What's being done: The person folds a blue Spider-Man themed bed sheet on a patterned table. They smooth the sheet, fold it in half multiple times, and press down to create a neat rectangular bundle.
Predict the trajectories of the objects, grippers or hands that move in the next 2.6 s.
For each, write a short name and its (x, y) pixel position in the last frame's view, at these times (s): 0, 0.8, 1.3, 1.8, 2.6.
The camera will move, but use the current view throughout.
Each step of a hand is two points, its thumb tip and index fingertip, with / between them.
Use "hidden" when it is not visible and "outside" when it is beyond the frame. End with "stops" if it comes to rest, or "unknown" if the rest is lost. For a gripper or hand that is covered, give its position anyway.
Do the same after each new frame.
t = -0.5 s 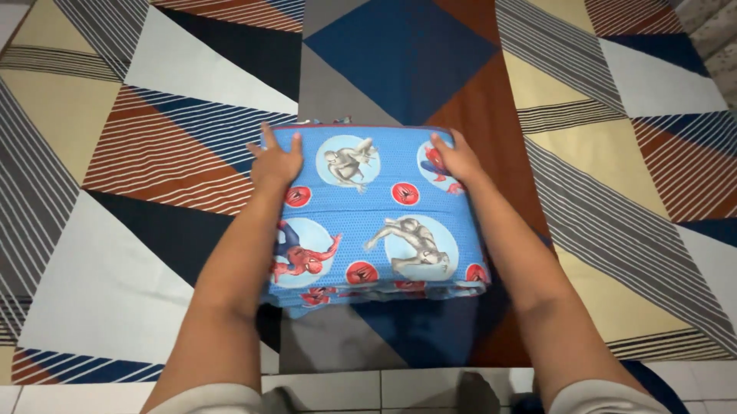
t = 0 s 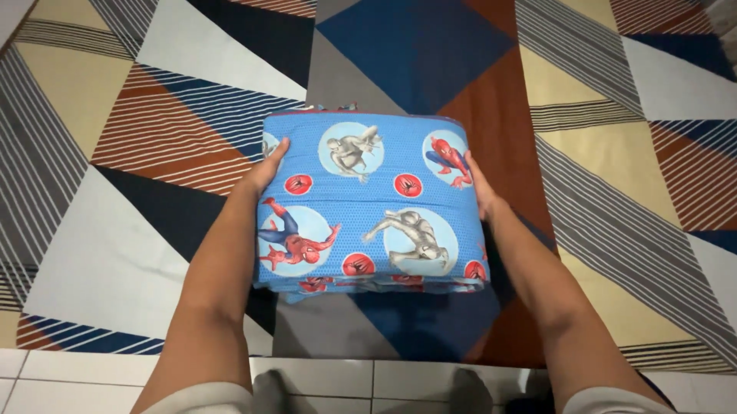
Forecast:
folded blue Spider-Man bed sheet: (371, 198) (388, 179) (398, 167) (390, 164) (390, 164)
left hand: (313, 128)/(302, 161) (310, 104)/(307, 134) (325, 99)/(290, 97) (358, 99)/(337, 86) (359, 104)/(336, 90)
right hand: (463, 148)/(428, 166) (492, 122)/(455, 151) (476, 114)/(498, 106) (425, 90)/(446, 87) (429, 91)/(448, 92)

